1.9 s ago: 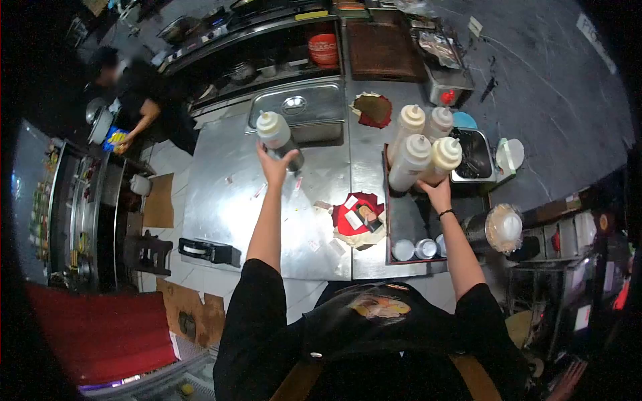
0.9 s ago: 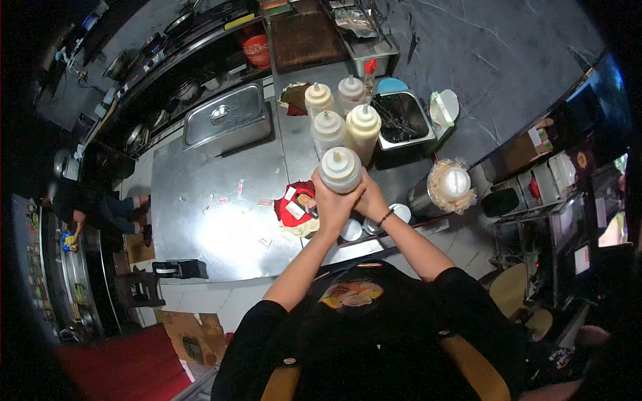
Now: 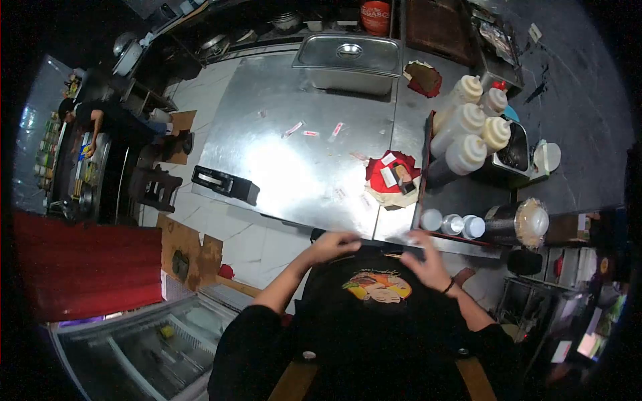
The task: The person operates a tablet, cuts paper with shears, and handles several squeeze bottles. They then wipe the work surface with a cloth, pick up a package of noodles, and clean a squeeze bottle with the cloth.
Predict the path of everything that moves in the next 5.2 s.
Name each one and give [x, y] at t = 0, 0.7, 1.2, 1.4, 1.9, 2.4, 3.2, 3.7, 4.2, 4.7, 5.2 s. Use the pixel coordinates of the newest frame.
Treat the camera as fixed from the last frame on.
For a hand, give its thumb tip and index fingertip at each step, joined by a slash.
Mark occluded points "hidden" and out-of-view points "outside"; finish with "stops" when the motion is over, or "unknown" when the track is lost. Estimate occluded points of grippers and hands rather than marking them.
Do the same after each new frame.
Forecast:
small black printed box: [403, 178] [403, 178] [403, 178] [403, 178] [403, 178] [403, 178] [403, 178] [403, 178] [401, 175] [404, 208] [401, 214]
pink and white wrapper strips: [311, 133] [311, 133] [321, 144] [322, 138] [325, 140] [308, 144] [329, 158] [308, 181] [304, 180] [310, 185] [316, 190]
left hand: [358, 248]/[359, 235] [292, 143]/[286, 133] [317, 146]/[319, 134] [316, 136]/[316, 125] [315, 138]/[314, 135] [297, 149]/[297, 141] [316, 141]/[316, 139] [297, 177]/[306, 178] [299, 171]/[304, 175] [324, 178]/[315, 188] [325, 181]/[322, 191]
right hand: [405, 258]/[409, 236] [310, 222]/[313, 214] [338, 216]/[340, 210] [359, 178]/[359, 169] [348, 145]/[347, 143] [336, 131]/[336, 132] [330, 158]/[335, 158] [307, 179]/[310, 179] [395, 184]/[404, 170] [394, 216]/[409, 207] [390, 189]/[402, 186]

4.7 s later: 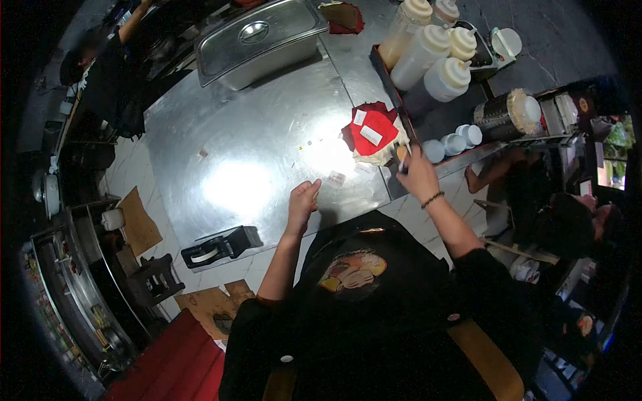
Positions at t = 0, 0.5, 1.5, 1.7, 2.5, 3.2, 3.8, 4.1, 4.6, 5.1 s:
small black printed box: [402, 156] [403, 163] [404, 175] stops
pink and white wrapper strips: [302, 194] [312, 194] [297, 210] hidden hidden hidden hidden hidden hidden hidden
white paper slips: [371, 134] [371, 134] [370, 167] [369, 173] [339, 177] [341, 187] [498, 268] [527, 321] hidden hidden
left hand: [316, 180]/[314, 196] [319, 183]/[323, 194] [297, 193]/[303, 204] [299, 189]/[305, 199] [285, 220]/[290, 228] [290, 235]/[296, 241] [445, 259]/[437, 265] [500, 292]/[489, 295] [515, 289]/[508, 291] [500, 285]/[494, 292]
right hand: [402, 171]/[411, 156] [384, 149]/[394, 139] [369, 175]/[368, 163] [370, 179]/[369, 169] [339, 189]/[342, 170] [337, 194]/[344, 184] [495, 275]/[500, 269] [527, 322]/[530, 321] [520, 351]/[518, 358] [531, 330]/[532, 334]

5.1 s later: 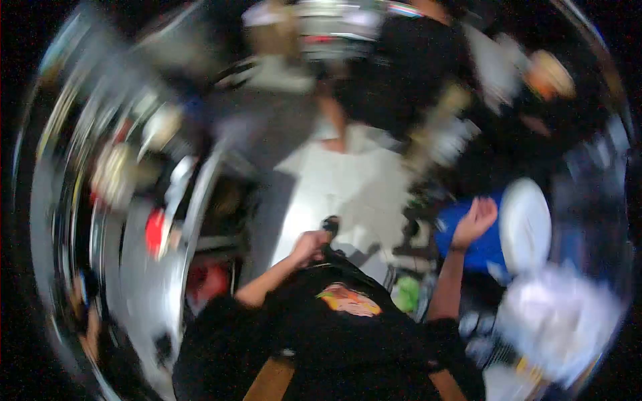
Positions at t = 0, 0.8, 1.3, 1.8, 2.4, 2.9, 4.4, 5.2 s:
red and cream cloth: [157, 233] [157, 233] [150, 221] [157, 287] [159, 305] [151, 319] [153, 354] [152, 305]
left hand: [322, 229]/[322, 241] [170, 350]/[183, 356] [193, 361]/[201, 367] [197, 357]/[206, 363] [212, 367]/[223, 372] [125, 316]/[122, 315] [232, 381]/[232, 377] [237, 382]/[238, 381]
right hand: [476, 200]/[488, 200] [156, 255]/[149, 243] [141, 230]/[140, 223] [147, 288]/[146, 283] [157, 314]/[155, 308] [151, 324]/[149, 327] [154, 356]/[157, 361] [137, 332]/[136, 338]

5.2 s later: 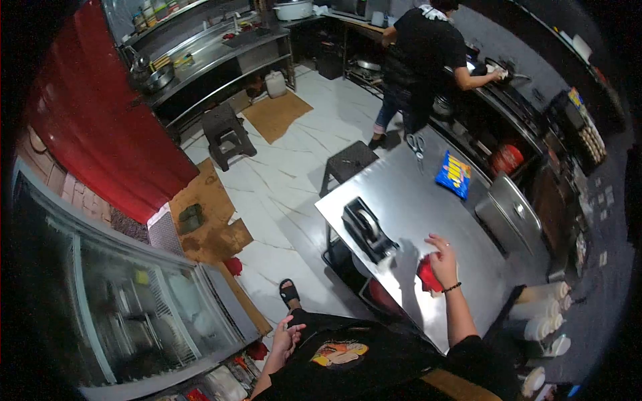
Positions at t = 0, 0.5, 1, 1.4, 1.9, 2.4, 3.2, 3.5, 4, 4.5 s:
small dark bottle with blue cap: hidden hidden [385, 21] [385, 21] [385, 21] [385, 21] [387, 25] [373, 29] [358, 26] [359, 23]
left hand: [293, 325]/[291, 317] [173, 186]/[181, 193] [226, 114]/[225, 113] [255, 60]/[259, 62] [306, 28]/[307, 30] [330, 20]/[330, 22] [347, 30]/[345, 31] stops
right hand: [434, 255]/[428, 242] [208, 177]/[202, 174] [241, 74]/[237, 74] [276, 50]/[274, 49] [339, 63]/[340, 65] [374, 20]/[379, 19] [384, 24]/[391, 25] [370, 29]/[376, 29] [355, 25]/[361, 25] [356, 23]/[362, 23]

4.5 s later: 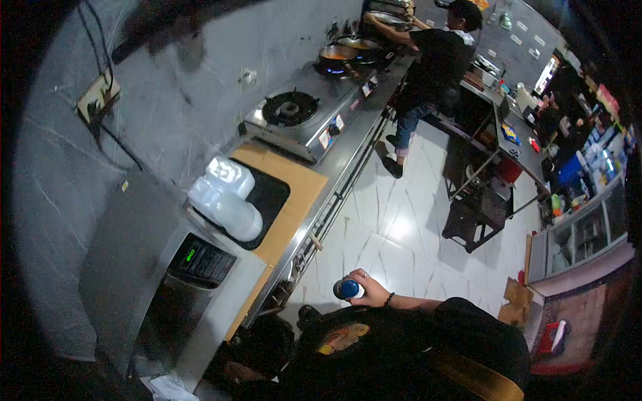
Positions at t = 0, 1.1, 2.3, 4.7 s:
small dark bottle with blue cap: [347, 290] [487, 202] [481, 88] [464, 61]
left hand: [228, 342]/[223, 347] [442, 204]/[439, 205] [468, 99]/[466, 100] unknown
right hand: [352, 300]/[346, 280] [485, 207]/[489, 198] [480, 90]/[482, 87] unknown

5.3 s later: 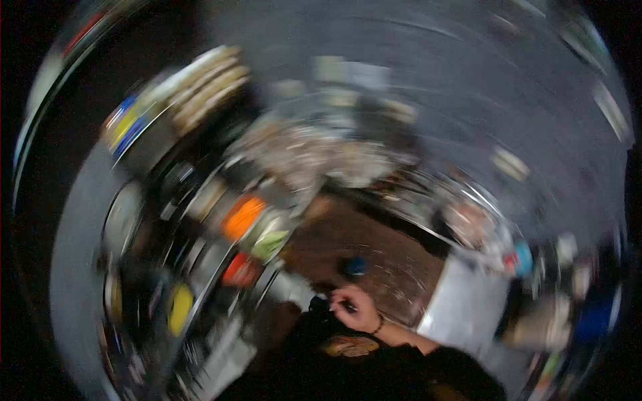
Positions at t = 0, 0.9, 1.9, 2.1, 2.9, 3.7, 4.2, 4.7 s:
left hand: [302, 313]/[298, 312] [181, 267]/[186, 261] [123, 211]/[126, 205] [131, 219]/[133, 215] [204, 368]/[202, 364] outside/[217, 396] [206, 378]/[204, 372] [101, 228]/[86, 217]
right hand: [335, 306]/[335, 293] [169, 188]/[167, 183] [149, 102]/[153, 91] [148, 102]/[152, 90] [209, 298]/[199, 301] [224, 333]/[215, 328] [247, 338]/[243, 336] [183, 254]/[174, 252]

